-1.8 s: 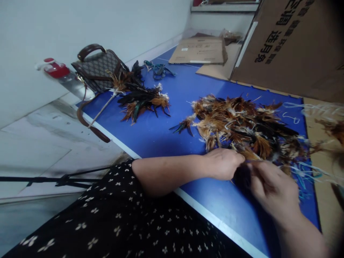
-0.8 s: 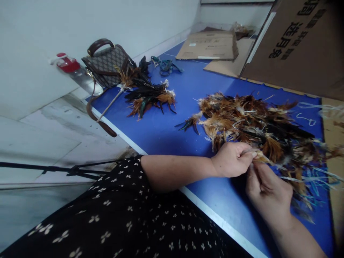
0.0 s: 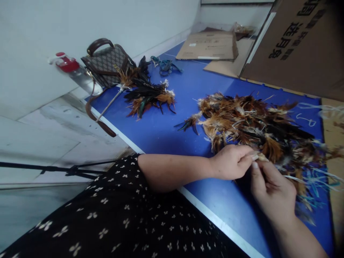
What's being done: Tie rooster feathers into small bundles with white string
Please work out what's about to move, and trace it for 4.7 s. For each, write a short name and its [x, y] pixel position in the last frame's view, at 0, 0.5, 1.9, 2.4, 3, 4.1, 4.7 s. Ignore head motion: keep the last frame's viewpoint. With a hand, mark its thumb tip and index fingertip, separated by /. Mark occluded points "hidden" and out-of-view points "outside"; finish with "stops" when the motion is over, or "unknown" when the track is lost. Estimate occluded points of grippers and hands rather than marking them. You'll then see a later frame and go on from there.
small brown feather bundle: [252, 162] [247, 165] [249, 161] [250, 165] [255, 165] [250, 179] [254, 178]
white string: [290, 178] [287, 176] hidden [294, 174] hidden [256, 170] [257, 166]
left hand: [258, 159]/[252, 163] [252, 160]/[249, 164] [255, 159]/[254, 163] [253, 163]/[249, 166] [274, 161]/[261, 165] [261, 166]/[264, 173] [264, 165]/[267, 161]
right hand: [250, 165]/[248, 173] [250, 166]/[251, 176] [247, 168]/[245, 167] [253, 170]/[254, 175] [261, 164]/[262, 156] [263, 166]/[262, 164] [265, 162]/[265, 164]

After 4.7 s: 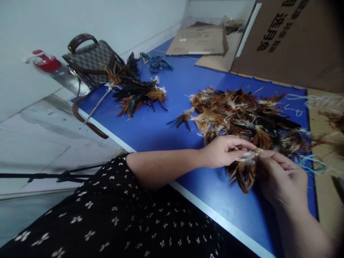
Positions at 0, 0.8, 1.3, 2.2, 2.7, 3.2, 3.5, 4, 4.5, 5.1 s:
small brown feather bundle: [246, 168] [245, 173] [248, 174] [246, 182] [241, 179] [238, 187] [236, 187] [240, 177] [240, 177] [240, 173]
white string: [248, 157] [246, 166] [252, 156] [261, 170] hidden hidden hidden [257, 156] [252, 152] [249, 156]
left hand: [255, 155]/[257, 151] [249, 158]/[255, 164] [260, 158]/[254, 156] [256, 177]/[251, 169] [248, 167]/[245, 164] [250, 175]/[250, 175] [249, 180]/[248, 175] [257, 178]/[247, 161] [257, 175]/[244, 159] [255, 167]/[241, 155]

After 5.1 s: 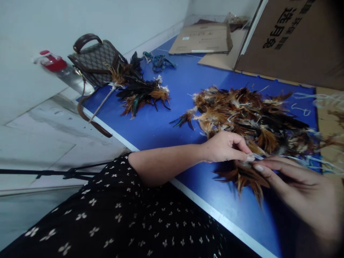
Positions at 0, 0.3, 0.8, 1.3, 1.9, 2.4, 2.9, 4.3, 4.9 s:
small brown feather bundle: [245, 174] [240, 173] [240, 163] [245, 164] [240, 169] [248, 168] [236, 173] [234, 168] [233, 175]
left hand: [260, 168]/[246, 156] [260, 169]/[245, 156] [255, 165]/[244, 157] [253, 155]/[250, 160] [255, 160]/[243, 155] [252, 153]/[245, 151] [267, 159]/[248, 154] [247, 155]/[245, 153] [243, 161]/[245, 164]
right hand: [257, 168]/[254, 166] [258, 162]/[257, 158] [251, 164]/[254, 160] [253, 161]/[252, 154] [254, 157]/[254, 157] [256, 159]/[259, 162] [249, 161]/[249, 165] [258, 158]/[257, 164] [246, 162]/[247, 153]

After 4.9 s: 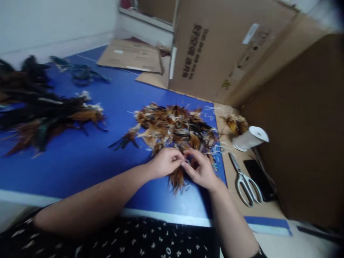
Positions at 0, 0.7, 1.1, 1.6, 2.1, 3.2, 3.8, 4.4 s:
small brown feather bundle: [178, 176] [181, 169] [180, 168] [176, 170] [182, 168] [185, 166] [186, 168] [188, 168]
white string: [186, 157] [185, 158] [184, 156] [184, 164] [186, 165] [190, 153] [188, 156] [191, 154]
left hand: [184, 161]/[185, 163] [185, 158]/[179, 159] [181, 157]/[179, 157] [182, 160]/[182, 163] [185, 157]/[187, 162] [182, 153]/[185, 158] [182, 155]/[184, 160] [182, 157]/[184, 161]
right hand: [183, 163]/[184, 156] [189, 158]/[187, 160] [186, 161]/[186, 162] [185, 159]/[184, 158] [187, 160]/[187, 160] [199, 151]/[201, 151] [191, 156]/[192, 155] [196, 152]/[198, 152]

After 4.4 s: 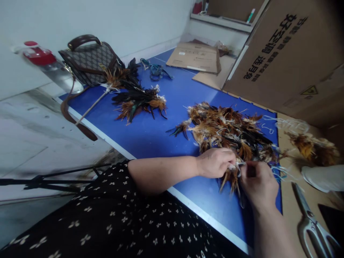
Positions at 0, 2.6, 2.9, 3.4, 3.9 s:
small brown feather bundle: [232, 177] [215, 137] [215, 135] [217, 134] [218, 136]
large silver scissors: [310, 221] [226, 177] [229, 169] [230, 166] [236, 168]
white string: [239, 164] [241, 140] [235, 136] [238, 133] [233, 133]
left hand: [228, 163]/[231, 168] [221, 128]/[224, 133] [222, 128]/[226, 133] [220, 126]/[226, 131] [221, 128]/[226, 132]
right hand: [244, 164]/[246, 164] [233, 181]/[214, 187] [231, 168]/[216, 180] [229, 166]/[218, 179] [240, 173]/[220, 182]

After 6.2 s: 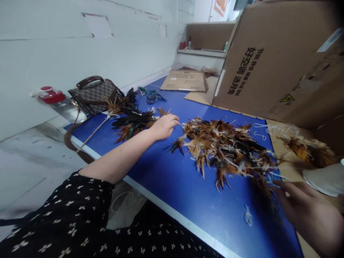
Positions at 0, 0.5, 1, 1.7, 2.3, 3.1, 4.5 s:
dark and brown feather strand: hidden hidden [234, 163] [240, 163] [228, 166] [225, 168] [227, 175]
left hand: [172, 127]/[179, 126] [179, 146]/[186, 146] [197, 164]/[202, 167] [233, 164]/[231, 161] [229, 154]/[226, 149] [230, 161]/[223, 158] [233, 177]/[228, 174]

